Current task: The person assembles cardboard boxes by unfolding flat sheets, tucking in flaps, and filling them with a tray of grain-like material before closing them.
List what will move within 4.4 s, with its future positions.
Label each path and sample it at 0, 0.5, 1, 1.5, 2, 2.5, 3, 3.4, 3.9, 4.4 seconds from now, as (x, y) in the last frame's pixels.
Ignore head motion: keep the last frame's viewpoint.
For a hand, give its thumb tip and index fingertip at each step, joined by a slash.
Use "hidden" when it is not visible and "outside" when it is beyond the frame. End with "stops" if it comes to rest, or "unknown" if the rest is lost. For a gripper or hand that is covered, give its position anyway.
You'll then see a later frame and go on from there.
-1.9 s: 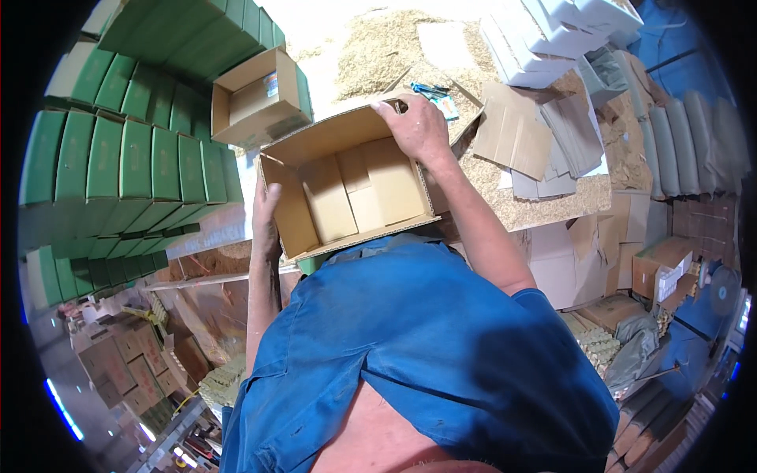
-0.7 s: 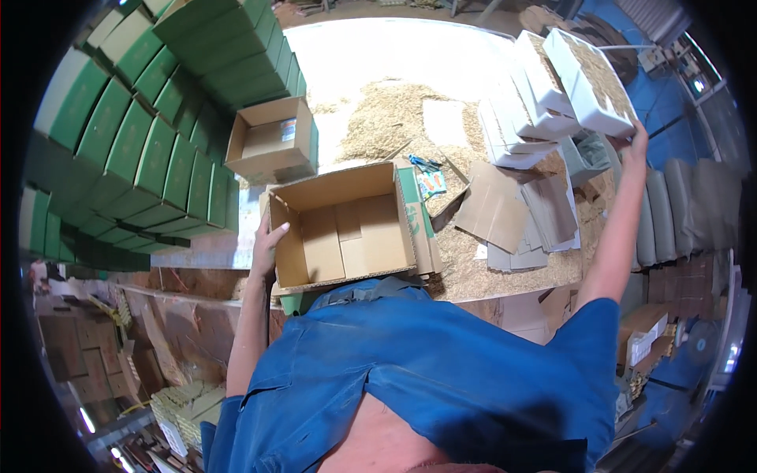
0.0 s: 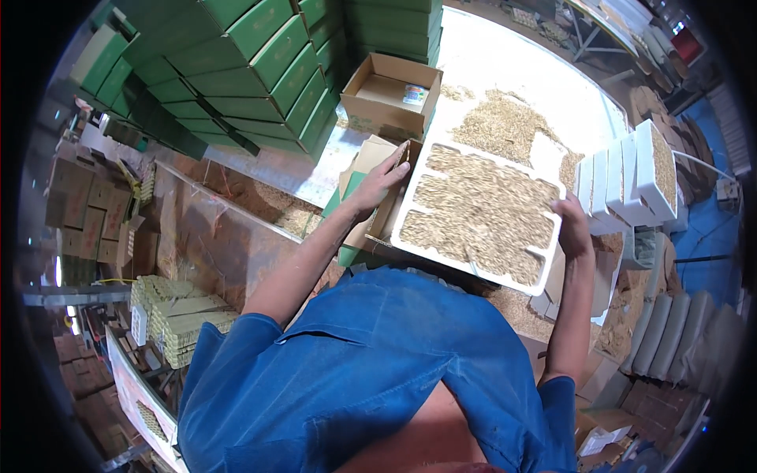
green and brown cardboard box: (396, 207) (432, 219) (445, 209) stops
white foam tray of grain: (478, 216) (445, 206) (460, 219) (452, 218) (454, 216) hidden hidden hidden hidden hidden
cardboard liner sheet: (570, 253) (570, 253) (570, 253) (556, 250) (614, 238) (448, 215) (455, 214) stops
small colorful card: (527, 208) (527, 208) (527, 208) (527, 208) (527, 208) (527, 208) (527, 208) (527, 208) (520, 206) (540, 193)
left hand: (408, 167)/(406, 148) (383, 148)/(399, 154) (427, 251)/(461, 212) (410, 240)/(459, 214) (424, 185)/(439, 165) (385, 167)/(390, 142) (408, 224)/(439, 200) (410, 237)/(452, 209) (412, 242)/(453, 209) (458, 216)/(467, 181)
right hand: (553, 205)/(540, 190) (505, 190)/(505, 176) (524, 198)/(522, 181) (528, 267)/(543, 259) (642, 262)/(647, 263) (428, 165)/(422, 156) (517, 178)/(518, 175) (508, 212)/(520, 206) (520, 205)/(522, 206) (546, 196)/(544, 205)

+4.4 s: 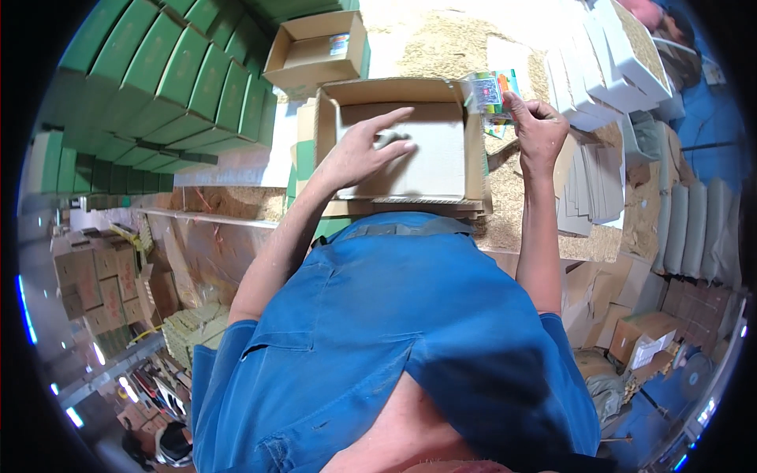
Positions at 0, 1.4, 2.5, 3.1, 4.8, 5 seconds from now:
green and brown cardboard box: (400, 144) (401, 145) (377, 131) (342, 27) (311, 46) (312, 43)
cardboard liner sheet: (408, 151) (408, 151) (370, 156) (319, 20) (302, 42) (306, 34)
small colorful card: (492, 93) (386, 141) (376, 129) (338, 19) (292, 59) (292, 48)
left hand: (409, 149)/(409, 108) (312, 125)/(327, 117) (341, 130)/(328, 99) (294, 72)/(300, 69) (278, 81)/(292, 82) (271, 71)/(284, 71)
right hand: (506, 96)/(509, 108) (513, 139)/(523, 135) (452, 123)/(448, 122) (397, 16)/(387, 23) (362, 36)/(364, 44) (362, 39)/(362, 51)

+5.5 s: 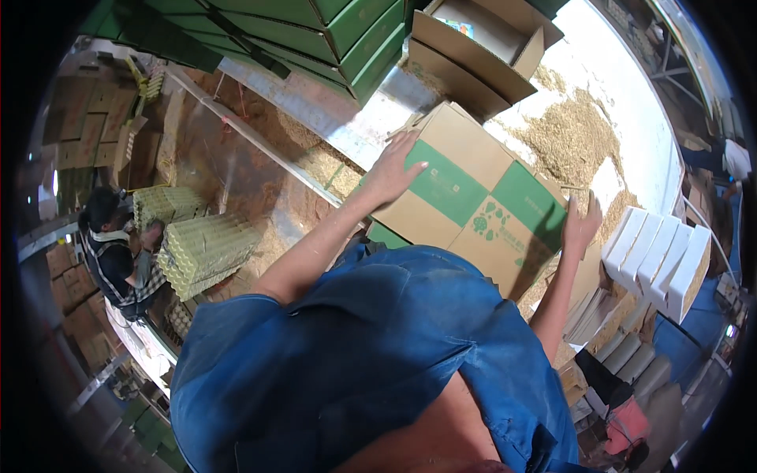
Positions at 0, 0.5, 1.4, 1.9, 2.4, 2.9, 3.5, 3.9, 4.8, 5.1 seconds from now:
green and brown cardboard box: (471, 201) (562, 343) (597, 430) (598, 428) (589, 411) (582, 356) outside outside (570, 471) (594, 426)
left hand: (423, 162)/(416, 135) (424, 151)/(430, 123) (428, 181)/(444, 173) (417, 212)/(440, 202) (437, 173)/(470, 156) (486, 131)/(541, 109) (494, 235)/(536, 226) (481, 201)/(534, 172) (516, 244)/(556, 225) (509, 233)/(529, 221)
right hand: (571, 196)/(591, 194) (574, 249)/(591, 248) (599, 252)/(609, 240) (615, 250)/(619, 243) (596, 279)/(621, 255) (572, 241)/(596, 221) (584, 263)/(601, 240) (612, 240)/(612, 229) (541, 255)/(546, 240) (552, 308)/(561, 273)

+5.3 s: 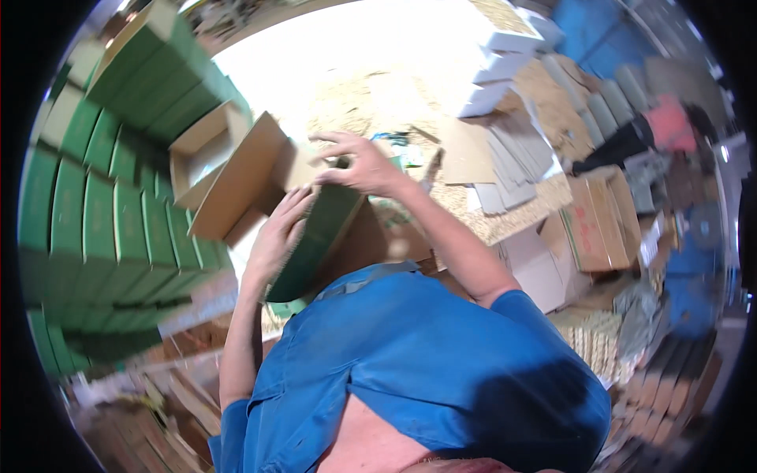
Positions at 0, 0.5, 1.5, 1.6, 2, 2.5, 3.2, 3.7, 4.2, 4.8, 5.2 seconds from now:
green and brown cardboard box: (282, 213) (281, 204) (298, 225) (298, 224) (295, 200) (310, 212) (318, 223) (319, 223) (323, 223) (323, 218) (328, 214)
white foam tray of grain: (503, 21) (503, 21) (503, 21) (503, 21) (503, 21) (503, 21) (503, 21) (497, 17) (504, 29) (513, 42) (472, 80)
left hand: (307, 222)/(311, 193) (215, 211)/(198, 183) (297, 298)/(281, 243) (296, 295)/(283, 240) (264, 267)/(239, 203) (256, 227)/(267, 217) (261, 226)/(267, 220) (261, 227)/(266, 218) (262, 230)/(265, 218) (264, 224)/(268, 210) (266, 220)/(266, 205)
right hand: (320, 179)/(315, 163) (308, 175)/(325, 161) (410, 207)/(405, 175) (381, 207)/(368, 165) (315, 171)/(326, 140) (344, 151)/(358, 136) (435, 116)/(436, 128) (507, 28)/(512, 36) (527, 46)/(528, 50) (529, 52)/(519, 55) (522, 100)/(509, 99)

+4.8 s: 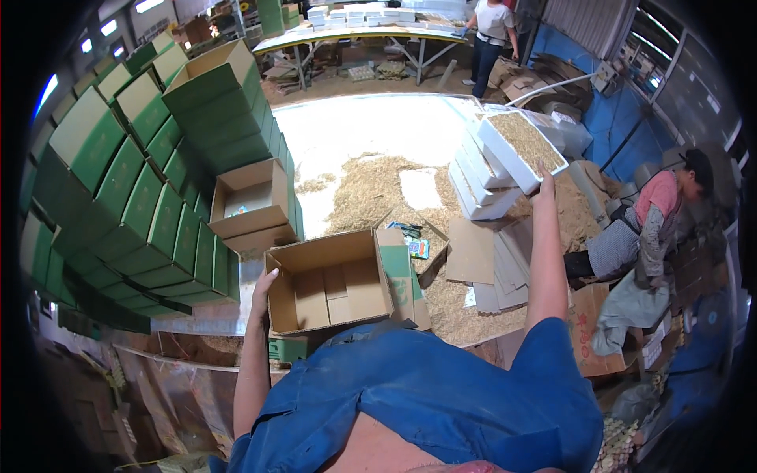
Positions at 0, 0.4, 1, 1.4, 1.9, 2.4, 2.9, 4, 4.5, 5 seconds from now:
green and brown cardboard box: (328, 284) (331, 282) (343, 297) (328, 294) (325, 285) stops
white foam tray of grain: (524, 149) (470, 187) (323, 272) (319, 277) (331, 279) (340, 287) (340, 287) hidden hidden hidden
cardboard liner sheet: (471, 251) (471, 251) (471, 251) (471, 251) (471, 251) (471, 251) (474, 246) (322, 277) (337, 290) (340, 287)
left hand: (275, 271)/(282, 262) (278, 269)/(281, 257) (275, 267)/(293, 262) (270, 265)/(261, 238) (336, 325)/(343, 270) (326, 323)/(339, 275) (330, 324)/(339, 275) (323, 295)/(324, 262) (335, 328)/(342, 285) (338, 330)/(344, 285)
right hand: (537, 159)/(529, 162) (516, 205)/(508, 203) (374, 267)/(377, 258) (358, 277)/(365, 259) (370, 290)/(371, 276) (444, 266)/(453, 245) (477, 271)/(472, 259) (362, 262)/(354, 241) (411, 243)/(410, 241) (422, 258)/(420, 254)

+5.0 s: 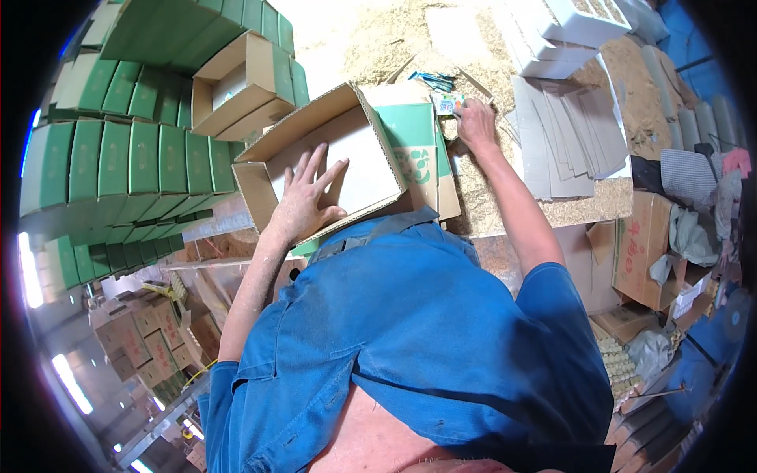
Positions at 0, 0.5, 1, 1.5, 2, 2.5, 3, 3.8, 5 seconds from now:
green and brown cardboard box: (322, 168) (322, 168) (322, 168) (329, 164) (335, 172) (328, 151) (284, 20) (240, 72) (227, 71)
cardboard liner sheet: (337, 169) (328, 175) (318, 182) (318, 182) (330, 187) (319, 168) (263, 10) (230, 75) (223, 76)
small colorful card: (448, 106) (457, 116) (334, 148) (331, 171) (329, 169) (326, 160) (276, 3) (235, 66) (227, 68)
right hand: (460, 116)/(457, 111) (472, 102)/(477, 95) (349, 157)/(341, 155) (401, 126)/(408, 98) (361, 160)/(392, 116) (379, 135)/(384, 127) (323, 1)/(314, 20) (260, 53)/(275, 45) (293, 64)/(313, 53)

